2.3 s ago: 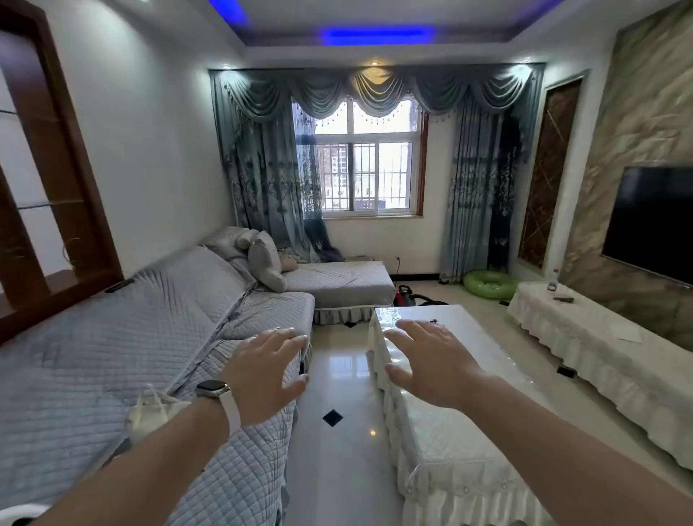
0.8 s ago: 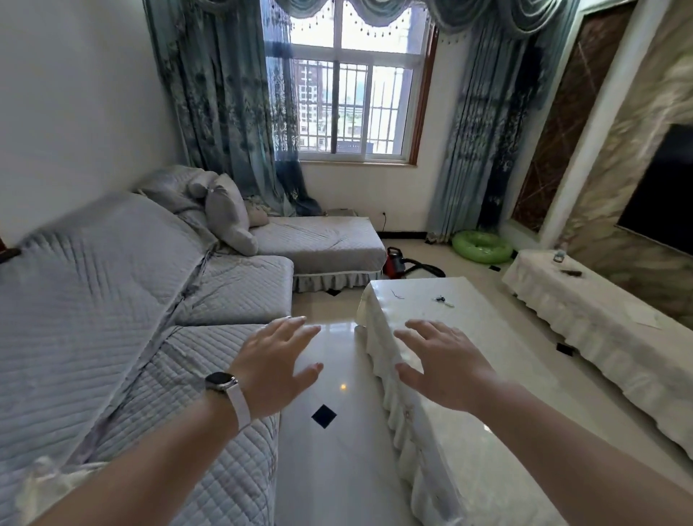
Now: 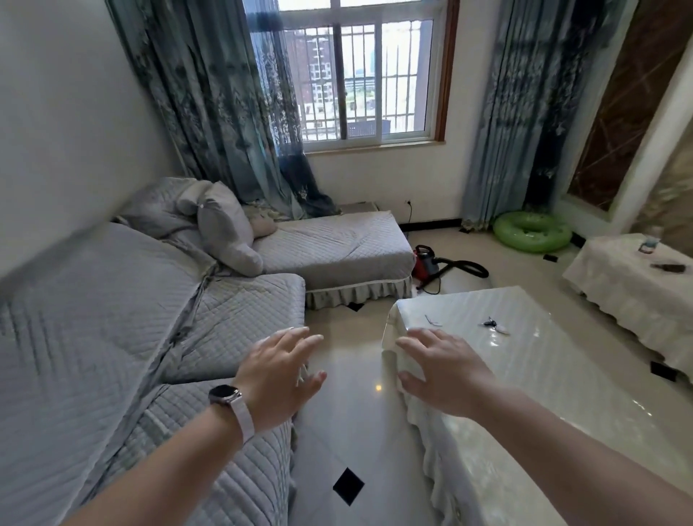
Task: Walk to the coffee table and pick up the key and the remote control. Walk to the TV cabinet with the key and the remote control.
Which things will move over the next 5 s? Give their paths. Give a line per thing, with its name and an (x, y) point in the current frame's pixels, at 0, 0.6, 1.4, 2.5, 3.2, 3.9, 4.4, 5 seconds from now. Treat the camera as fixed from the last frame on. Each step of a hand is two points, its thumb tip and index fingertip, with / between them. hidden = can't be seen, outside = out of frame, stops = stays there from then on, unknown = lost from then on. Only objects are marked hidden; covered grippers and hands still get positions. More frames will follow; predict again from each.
key with white tag: (433, 322) (433, 322) (433, 322) (433, 322) (433, 322) (439, 319) (459, 293) (477, 261)
black keys with white remote fob: (493, 325) (493, 325) (493, 325) (493, 325) (493, 325) (482, 322) (478, 293) (471, 276)
left hand: (323, 371)/(320, 334) (348, 268)/(350, 255) (393, 231)/(398, 223) (444, 254)/(450, 253) (435, 318)/(439, 317) (436, 318)/(434, 318) (455, 292)/(459, 292) (473, 258)/(467, 260)
right hand: (399, 373)/(399, 341) (390, 273)/(397, 263) (422, 240)/(430, 236) (465, 258)/(472, 262) (479, 317)/(490, 317) (483, 322)/(484, 324) (485, 290)/(483, 288) (480, 272)/(480, 269)

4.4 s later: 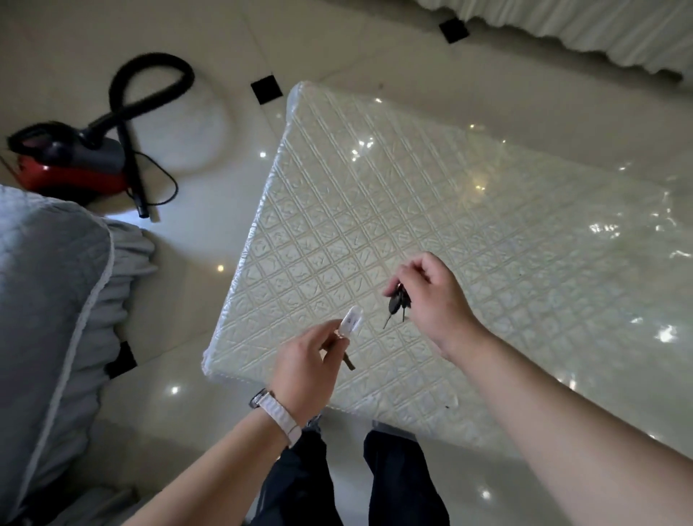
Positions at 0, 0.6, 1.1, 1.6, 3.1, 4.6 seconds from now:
key with white tag: (348, 326) (515, 435) hidden hidden hidden hidden
black keys with white remote fob: (400, 299) outside hidden hidden hidden hidden
left hand: (343, 340)/(347, 326) (492, 447)/(480, 488) unknown
right hand: (399, 270)/(397, 279) outside unknown

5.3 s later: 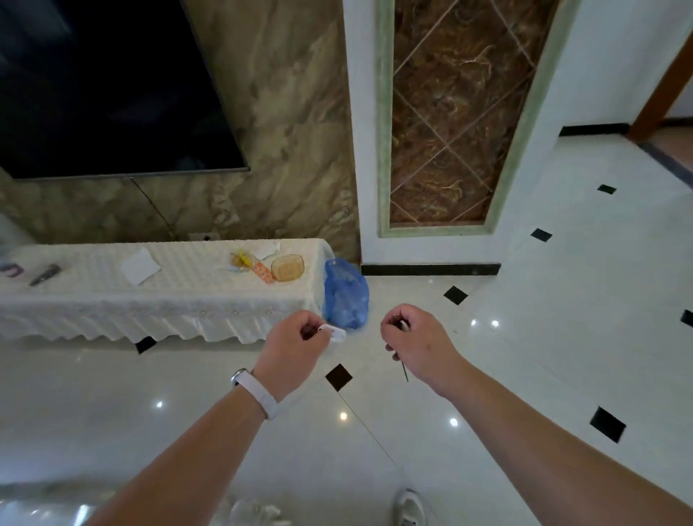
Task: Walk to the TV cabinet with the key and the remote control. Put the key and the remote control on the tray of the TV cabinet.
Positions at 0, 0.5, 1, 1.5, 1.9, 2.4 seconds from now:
key with white tag: (331, 333) (291, 270) (251, 216) (244, 195) (252, 194) (270, 240)
black keys with white remote fob: (402, 330) (355, 257) (299, 206) (284, 182) (286, 186) (289, 232)
left hand: (329, 329)/(327, 336) (288, 268)/(287, 272) (249, 215)/(247, 218) (242, 195)/(240, 196) (250, 195)/(249, 194) (266, 240)/(267, 241)
right hand: (385, 328)/(384, 330) (341, 257)/(341, 260) (292, 209)/(291, 210) (277, 185)/(277, 186) (281, 189)/(281, 190) (285, 233)/(286, 233)

